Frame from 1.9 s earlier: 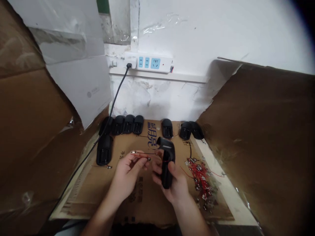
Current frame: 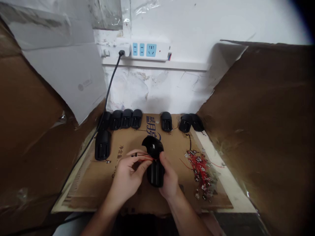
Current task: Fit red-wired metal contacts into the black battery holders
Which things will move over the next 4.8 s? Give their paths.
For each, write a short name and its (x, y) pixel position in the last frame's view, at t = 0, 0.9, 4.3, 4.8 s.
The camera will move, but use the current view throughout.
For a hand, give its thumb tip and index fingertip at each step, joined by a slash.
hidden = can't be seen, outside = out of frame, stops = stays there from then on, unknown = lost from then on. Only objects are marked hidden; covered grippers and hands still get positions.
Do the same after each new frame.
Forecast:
black battery holder: (197, 122) (197, 122) hidden (185, 113)
red-wired metal contact: (145, 160) (137, 158) hidden hidden
left hand: (149, 158)/(153, 160) (149, 158)/(143, 152) (211, 117)/(205, 114) (171, 119)/(175, 123)
right hand: (161, 150)/(150, 148) (155, 154)/(148, 149) unknown

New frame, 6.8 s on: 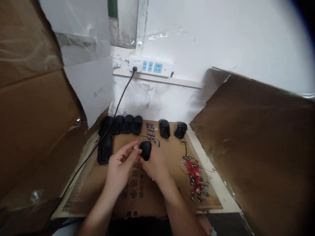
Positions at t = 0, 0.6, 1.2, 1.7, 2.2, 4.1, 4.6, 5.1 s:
black battery holder: (145, 151) (155, 153) (154, 155) (154, 157) (155, 158) (153, 160) (153, 161) (155, 156)
red-wired metal contact: (134, 149) (143, 153) (142, 156) (150, 157) (150, 159) (148, 152) (150, 154) hidden
left hand: (139, 150)/(136, 142) (144, 153)/(144, 150) (145, 155)/(148, 153) (145, 158)/(153, 156) (147, 160)/(154, 157) (152, 158)/(144, 150) (153, 160)/(147, 152) (144, 150)/(142, 149)
right hand: (139, 156)/(144, 142) (160, 147)/(149, 149) unknown

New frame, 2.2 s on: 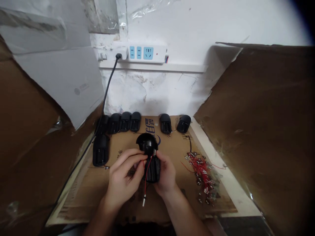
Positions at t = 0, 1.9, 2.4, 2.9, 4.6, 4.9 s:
black battery holder: (101, 150) (101, 150) (101, 150) (101, 150) (110, 141) (121, 140)
red-wired metal contact: (144, 160) (143, 152) (145, 154) hidden hidden hidden
left hand: (142, 161)/(148, 157) (146, 159)/(139, 150) (148, 160)/(143, 151) (137, 150)/(137, 148) (127, 150)/(121, 144) (133, 151)/(129, 147)
right hand: (155, 151)/(148, 151) (152, 154)/(144, 153) (152, 154)/(144, 150) (146, 151)/(154, 143) unknown

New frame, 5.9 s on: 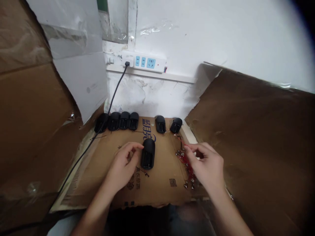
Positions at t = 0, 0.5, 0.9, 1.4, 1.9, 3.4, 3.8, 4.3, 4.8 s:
black battery holder: (148, 154) (148, 154) (149, 148) (154, 147) (156, 148) hidden (153, 153) (157, 153) (157, 154)
red-wired metal contact: (183, 145) (138, 145) (125, 138) (136, 147) (138, 143) (149, 151) (150, 152) (151, 151) (152, 153)
left hand: (139, 151)/(145, 148) (138, 145)/(142, 147) (124, 143)/(127, 138) (142, 148)/(135, 145) (138, 142)/(140, 138) (140, 155)/(149, 152) (143, 156)/(151, 153) (150, 152)/(153, 151) (149, 155)/(152, 155)
right hand: (186, 146)/(184, 148) (140, 153)/(138, 154) (144, 151)/(152, 137) (161, 143)/(150, 140) (163, 143)/(151, 142) unknown

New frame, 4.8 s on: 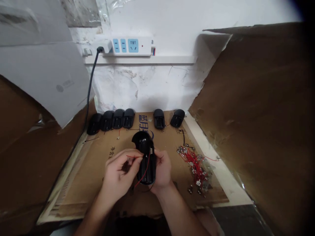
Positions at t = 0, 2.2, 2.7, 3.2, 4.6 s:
black battery holder: (128, 119) (128, 119) (128, 119) (128, 119) (136, 153)
left hand: (138, 159)/(142, 158) outside (183, 215)/(189, 210) (132, 159)/(137, 154) (109, 154)/(111, 152)

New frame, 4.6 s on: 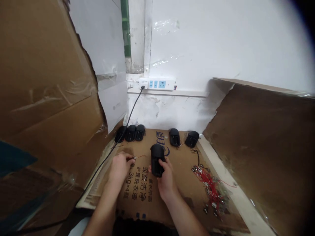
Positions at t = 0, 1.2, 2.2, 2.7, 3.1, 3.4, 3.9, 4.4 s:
black battery holder: (157, 160) (166, 160) (163, 161) (173, 158) (178, 157) (174, 156) (165, 164) (164, 166)
red-wired metal contact: (139, 157) (142, 160) (140, 157) (140, 157) (141, 160) (143, 157) (152, 164) (155, 167)
left hand: (132, 159)/(133, 157) (139, 156)/(141, 156) (133, 157)/(135, 157) (133, 158)/(135, 158) (134, 158)/(136, 159) (136, 158)/(138, 159) (156, 165)/(153, 167) (155, 165)/(160, 166)
right hand: (158, 158)/(159, 158) (167, 159)/(167, 160) (163, 159)/(161, 159) (176, 159)/(168, 154) (183, 157)/(171, 152) (174, 151)/(165, 152) (170, 154)/(155, 157) (169, 156)/(153, 163)

